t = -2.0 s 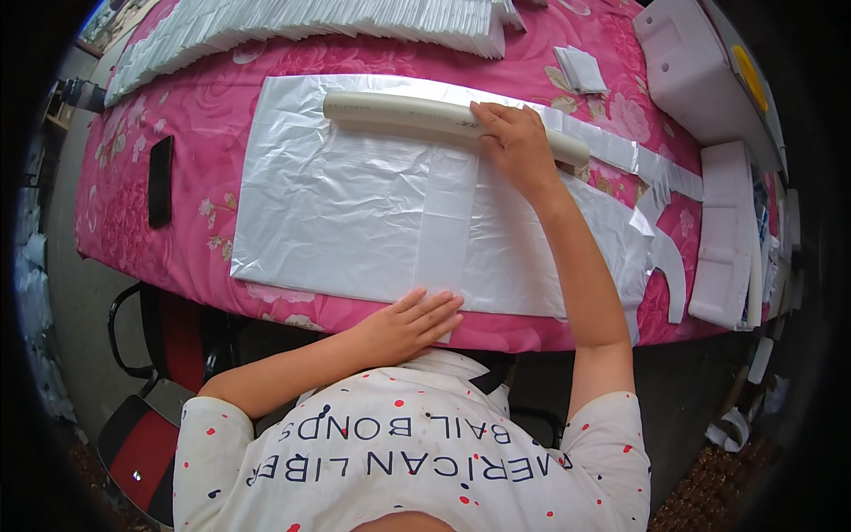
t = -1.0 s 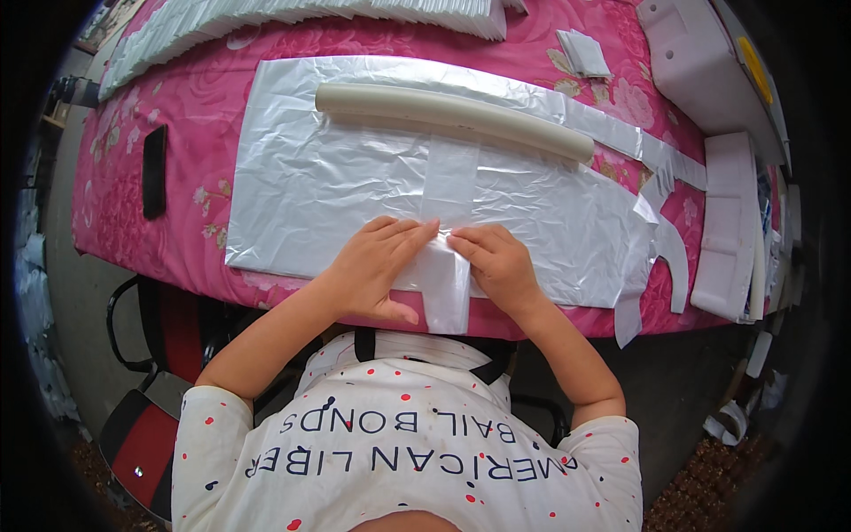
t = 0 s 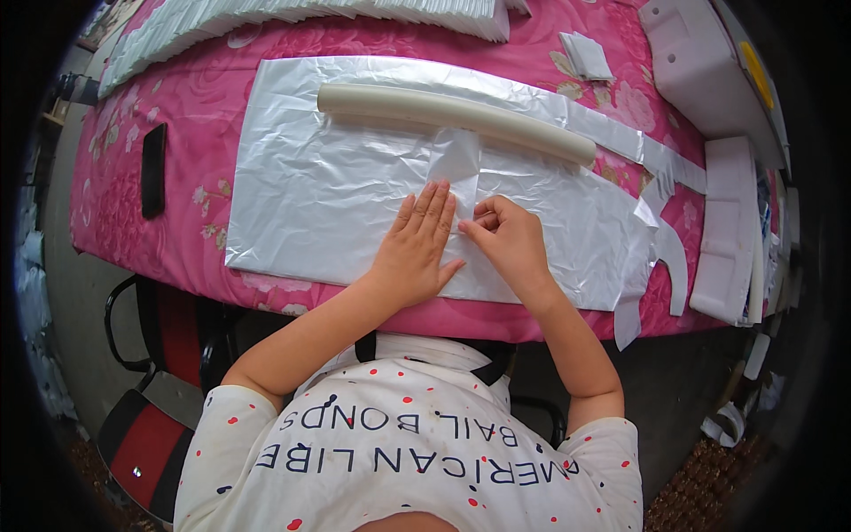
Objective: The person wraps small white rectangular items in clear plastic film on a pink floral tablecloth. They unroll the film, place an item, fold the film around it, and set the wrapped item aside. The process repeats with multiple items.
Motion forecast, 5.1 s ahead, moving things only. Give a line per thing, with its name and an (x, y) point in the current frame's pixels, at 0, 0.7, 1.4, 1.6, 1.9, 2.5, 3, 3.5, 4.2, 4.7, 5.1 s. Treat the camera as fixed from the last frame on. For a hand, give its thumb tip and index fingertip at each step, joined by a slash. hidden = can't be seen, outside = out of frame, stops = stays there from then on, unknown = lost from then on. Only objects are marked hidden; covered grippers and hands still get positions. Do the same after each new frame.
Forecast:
white plastic pipe: (457, 114) (457, 114) (457, 114) (457, 114) (457, 114) (457, 114) (457, 114) (457, 114) (443, 122) (458, 203) (499, 214)
folded white plastic apron: (452, 180) (457, 188) (452, 209) (453, 207) (464, 215) (461, 209) (429, 231) (397, 254) (586, 59) stops
left hand: (459, 261)/(450, 197) (427, 224)/(450, 200) (433, 219)/(419, 174) (430, 203)/(416, 156) (479, 250)/(471, 182) (476, 250)/(451, 165) (343, 322)/(354, 321) (352, 305)/(350, 281) (359, 301)/(362, 282) (456, 262)/(462, 194) (493, 275)/(494, 196)
right hand: (465, 224)/(476, 217) (480, 211)/(465, 190) (468, 218)/(469, 232) (467, 211)/(471, 233) (468, 208)/(472, 230) (482, 231)/(497, 218) (351, 289)/(355, 234) (422, 248)/(429, 243) (533, 113)/(545, 87) (532, 278)/(544, 239) (690, 239)/(699, 230)

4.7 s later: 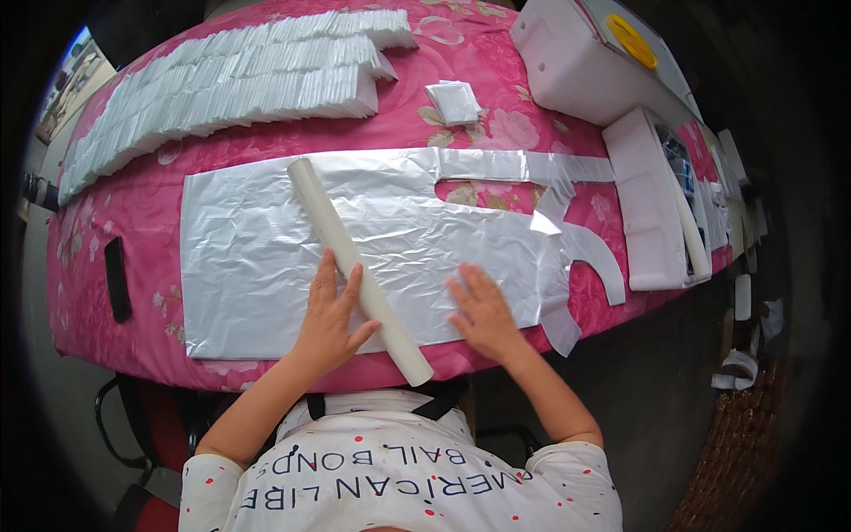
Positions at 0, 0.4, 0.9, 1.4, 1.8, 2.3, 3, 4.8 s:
white plastic pipe: (356, 271) (393, 272) (401, 273) (417, 273) (428, 278) (427, 280) (427, 280) (420, 284)
thin white plastic apron sheet: (383, 250) (383, 250) (383, 250) (383, 250) (379, 247) (372, 251) (359, 251) (355, 245)
left hand: (372, 322)/(358, 263) (407, 325)/(385, 257) (408, 322)/(393, 255) (432, 320)/(426, 259) (443, 325)/(441, 265) (431, 300)/(423, 274) (411, 303)/(405, 295) (402, 295)/(397, 249)
right hand: (451, 317)/(451, 280) (609, 229)/(616, 217) (549, 228)/(565, 206) (484, 276)/(494, 241) (604, 264)/(608, 259) (425, 334)/(431, 315) (456, 308)/(458, 303) (414, 306)/(440, 315)

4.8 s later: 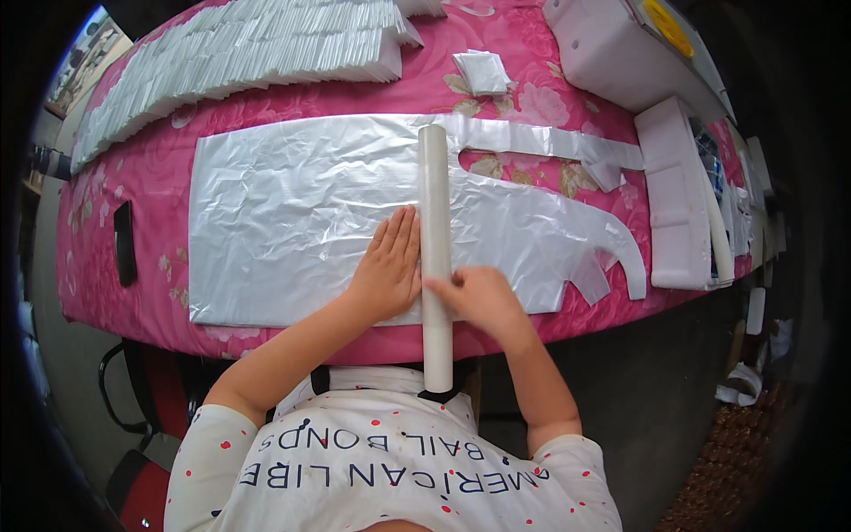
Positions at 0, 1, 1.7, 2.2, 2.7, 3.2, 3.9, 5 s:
thin white plastic apron sheet: (372, 213) (374, 207) (318, 212) (275, 215) (327, 208) (359, 216) (309, 219) (296, 232)
right hand: (429, 280)/(455, 292) (679, 149)/(670, 128) (178, 265)/(190, 228) (377, 174)/(346, 125) (516, 89)/(511, 83) (635, 165)/(626, 149) (256, 254)/(250, 220) (421, 302)/(423, 259)

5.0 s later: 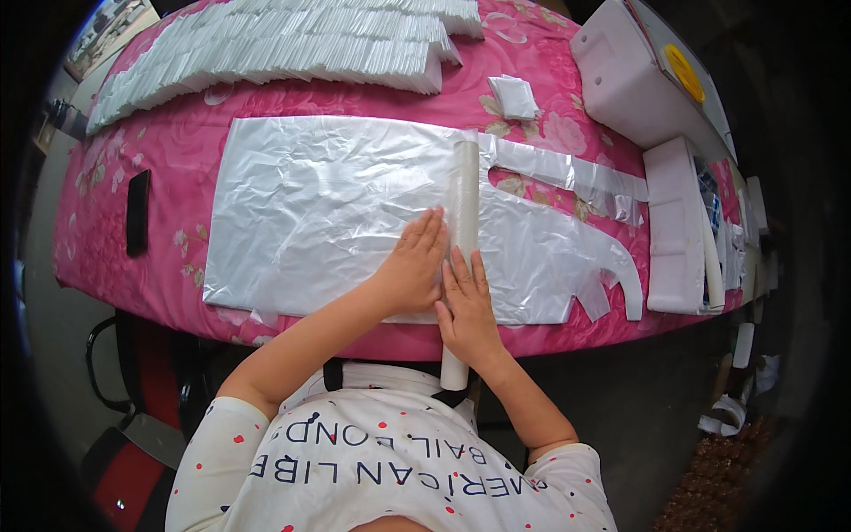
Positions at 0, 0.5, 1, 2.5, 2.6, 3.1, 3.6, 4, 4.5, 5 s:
white plastic pipe: (461, 262) (461, 258) (425, 252) (379, 249) (381, 247) (250, 246) (234, 235) (232, 238) (274, 240) (278, 238)
thin white plastic apron sheet: (366, 217) (350, 206) (349, 216) (309, 221) (311, 218) (245, 215) (234, 205) (231, 206) (278, 201) (292, 190)
left hand: (437, 268)/(441, 222) (436, 139)/(449, 155) (329, 242)/(328, 212) (190, 254)/(188, 242) (186, 263)/(184, 251) (230, 317)/(221, 296) (252, 327)/(229, 304) (266, 339)/(267, 321) (270, 370)/(304, 326) (245, 324)/(298, 324)
right hand: (440, 305)/(446, 264) (441, 310)/(443, 265) (388, 305)/(380, 260) (401, 287)/(393, 244) (391, 288)/(380, 242) (255, 251)/(242, 217) (224, 225)/(255, 174) (241, 253)/(243, 243) (284, 284)/(273, 261) (283, 289)/(268, 247)

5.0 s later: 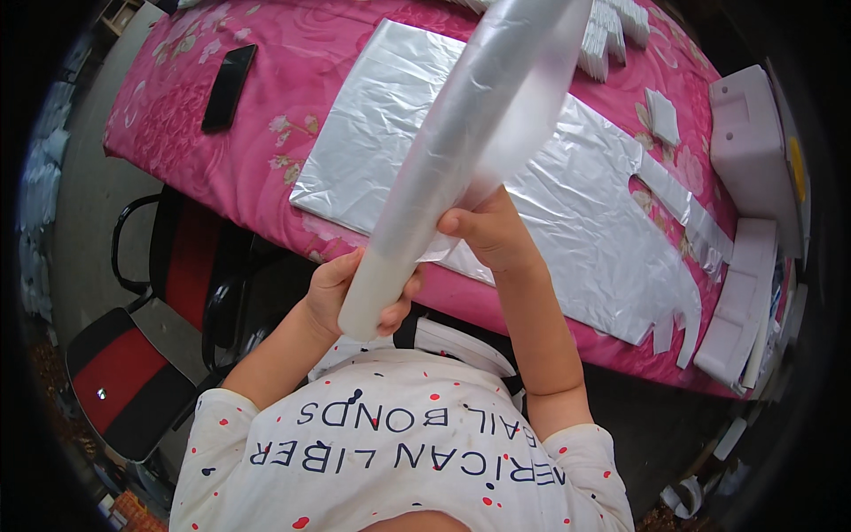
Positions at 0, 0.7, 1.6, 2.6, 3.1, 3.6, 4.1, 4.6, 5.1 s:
white plastic pipe: (445, 160) (416, 153) (445, 210) (427, 246) (421, 281) (483, 241) (516, 217) (512, 227) (636, 210)
thin white plastic apron sheet: (476, 113) (424, 114) (470, 184) (456, 227) (577, 201) (531, 190) (532, 183) (527, 183) (524, 189)
left hand: (352, 245)/(419, 264) (396, 294)/(417, 253) (404, 259)/(408, 279) (381, 312)/(384, 302) (352, 336)/(356, 323) (442, 246)/(468, 206) (464, 304)/(498, 256) (473, 326)/(497, 274) (464, 320)/(501, 266)
right hand: (446, 222)/(415, 165) (411, 219)/(406, 203) (435, 294)/(442, 274) (531, 156)/(528, 163) (654, 170)/(649, 171) (607, 138)/(602, 140) (590, 126)/(586, 128) (522, 253)/(525, 210) (630, 233)/(643, 201)

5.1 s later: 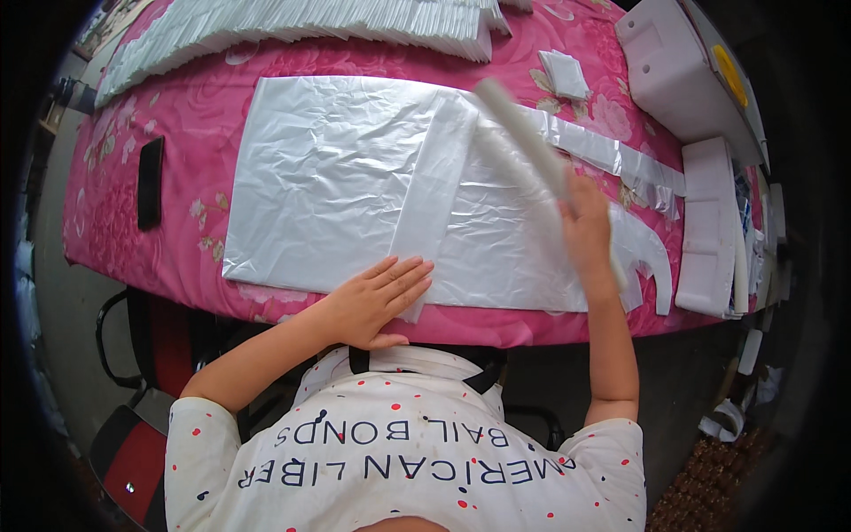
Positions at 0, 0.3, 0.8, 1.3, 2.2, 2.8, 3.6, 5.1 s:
white plastic pipe: (558, 181) (435, 255) (445, 123) (445, 131) stops
thin white plastic apron sheet: (431, 199) (429, 210) (424, 222) (422, 226) (434, 191) (434, 182) (421, 240) (429, 210)
left hand: (410, 341)/(429, 280) (420, 352)/(439, 304) (414, 350)/(437, 311) (406, 337)/(413, 325) (420, 257)/(409, 196) (419, 246)/(428, 201) (392, 275)/(415, 249) (453, 259)/(423, 179)
right hand: (558, 206)/(562, 170) (459, 267)/(438, 238) (463, 138)/(449, 107) (448, 276)/(422, 254) (443, 215)/(445, 232) (446, 234)/(441, 197) (445, 261)/(435, 250) (465, 248)/(481, 244)

